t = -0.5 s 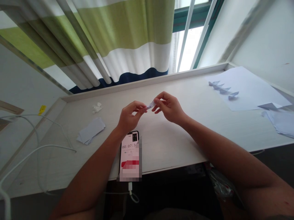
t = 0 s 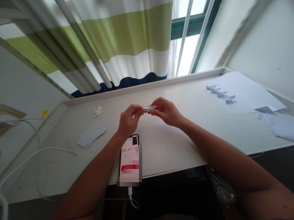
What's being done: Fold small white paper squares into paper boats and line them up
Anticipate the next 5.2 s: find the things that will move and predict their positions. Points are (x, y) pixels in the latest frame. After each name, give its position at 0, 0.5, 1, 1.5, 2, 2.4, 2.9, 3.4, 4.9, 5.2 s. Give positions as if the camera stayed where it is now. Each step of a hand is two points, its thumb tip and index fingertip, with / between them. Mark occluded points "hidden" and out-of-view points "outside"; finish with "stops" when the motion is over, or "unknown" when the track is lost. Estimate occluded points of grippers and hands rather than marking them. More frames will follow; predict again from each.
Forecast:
small white paper boat: (148, 109) (147, 113) (148, 112) (149, 111) (150, 113) (150, 111) (151, 110) (150, 114) (153, 115) (154, 115)
left hand: (145, 110)/(143, 109) (149, 114)/(148, 112) (151, 114)/(148, 114) (151, 112)/(145, 109) (151, 112)/(147, 116) (151, 112)/(150, 113) (151, 114)/(150, 113) (152, 116)/(151, 112) (155, 121)/(152, 112) (154, 119)/(154, 119)
right hand: (148, 112)/(152, 107) (148, 115)/(147, 114) (148, 113)/(150, 115) (148, 111)/(150, 110) (150, 111)/(150, 114) (150, 111)/(151, 112) (149, 109)/(148, 109) (149, 112)/(147, 111) (155, 113)/(155, 113) (156, 114)/(156, 113)

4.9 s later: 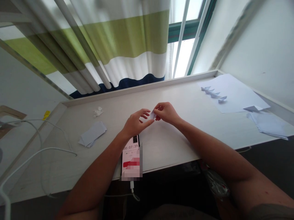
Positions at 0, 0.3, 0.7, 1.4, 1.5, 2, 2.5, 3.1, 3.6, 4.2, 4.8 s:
small white paper boat: (153, 115) (153, 115) (185, 105) (241, 104) (241, 102) (233, 105) stops
small white paper square: (94, 133) (94, 133) (94, 133) (94, 133) (94, 133) (94, 133) (94, 133) (93, 137) (92, 135) (90, 139) (135, 104)
left hand: (154, 121)/(151, 113) (153, 119)/(153, 119) (179, 108)/(179, 112) (233, 105)/(233, 105) (231, 107)/(231, 103) (121, 112)/(122, 108) (90, 146)/(89, 138) (80, 142)/(86, 142) (81, 143)/(85, 134) (76, 145)/(81, 139) (130, 103)/(132, 106)
right hand: (153, 113)/(153, 113) (154, 114)/(155, 114) (183, 106)/(185, 105) (237, 101)/(239, 102) (240, 98)/(240, 100) (145, 109)/(147, 109) (99, 135)/(96, 138) (93, 134)/(93, 135) (93, 133)/(97, 135) (90, 135)/(92, 138) (133, 102)/(140, 105)

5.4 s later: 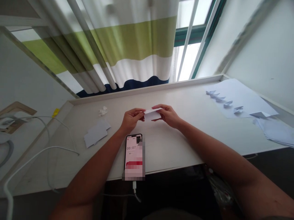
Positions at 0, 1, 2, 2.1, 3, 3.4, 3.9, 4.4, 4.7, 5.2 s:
left hand: (147, 113)/(146, 111) (150, 116)/(148, 117) (150, 117)/(149, 119) (150, 117)/(148, 119) (152, 119)/(149, 122) (151, 118)/(149, 121) (149, 114)/(147, 119) (149, 114)/(145, 119) (150, 115)/(146, 118) (151, 117)/(148, 115)
right hand: (154, 109)/(153, 110) (152, 115)/(153, 114) (153, 111)/(154, 114) (153, 111)/(155, 114) (151, 113)/(153, 119) (152, 111)/(153, 118) (150, 115)/(153, 121) (149, 114)/(157, 123) (148, 116)/(158, 124) (151, 116)/(150, 115)

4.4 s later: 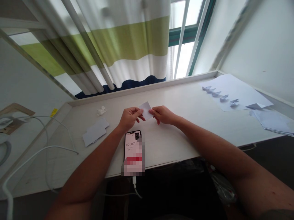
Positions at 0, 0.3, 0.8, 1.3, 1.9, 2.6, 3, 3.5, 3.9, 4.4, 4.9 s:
left hand: (146, 109)/(143, 115) (147, 110)/(144, 114) (149, 113)/(145, 111) (146, 113)/(147, 112) (148, 114)/(146, 109) (148, 112)/(144, 114) (148, 112)/(146, 116) (147, 110)/(146, 116) (148, 112)/(146, 117) stops
right hand: (147, 110)/(155, 118) (146, 111)/(156, 119) (149, 111)/(148, 111) (149, 111)/(149, 111) (147, 115)/(148, 116) (147, 110)/(147, 113) (147, 108)/(148, 113) (147, 108)/(150, 116) (148, 107)/(150, 117) (147, 107)/(153, 118) (148, 105)/(153, 115)

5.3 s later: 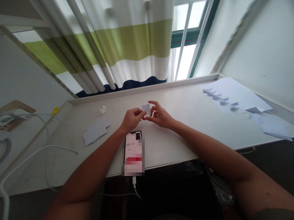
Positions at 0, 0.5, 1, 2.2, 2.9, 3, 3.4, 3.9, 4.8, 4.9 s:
left hand: (148, 112)/(146, 116) (147, 109)/(147, 113) (147, 110)/(148, 111) (143, 112)/(144, 110) (146, 112)/(142, 112) (147, 112)/(142, 112) (147, 113)/(143, 113) stops
right hand: (144, 118)/(147, 105) (145, 117)/(144, 104) (146, 114)/(144, 103) (149, 111)/(151, 112) (149, 109)/(151, 111) (149, 110)/(151, 111) (149, 110)/(151, 110) (149, 110)/(151, 109) (150, 111)/(149, 107) (150, 111)/(149, 107)

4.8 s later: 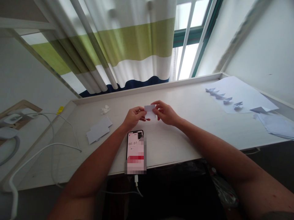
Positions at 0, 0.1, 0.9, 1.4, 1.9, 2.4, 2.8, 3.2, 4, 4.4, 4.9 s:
right hand: (152, 110)/(151, 107) (152, 110)/(151, 107) (151, 109)/(150, 108) (149, 110)/(152, 115) (149, 111)/(153, 115) (151, 110)/(150, 113) (150, 111)/(150, 114) (150, 109)/(148, 108) (152, 108)/(150, 106) (151, 109)/(156, 111) (150, 111)/(154, 110)

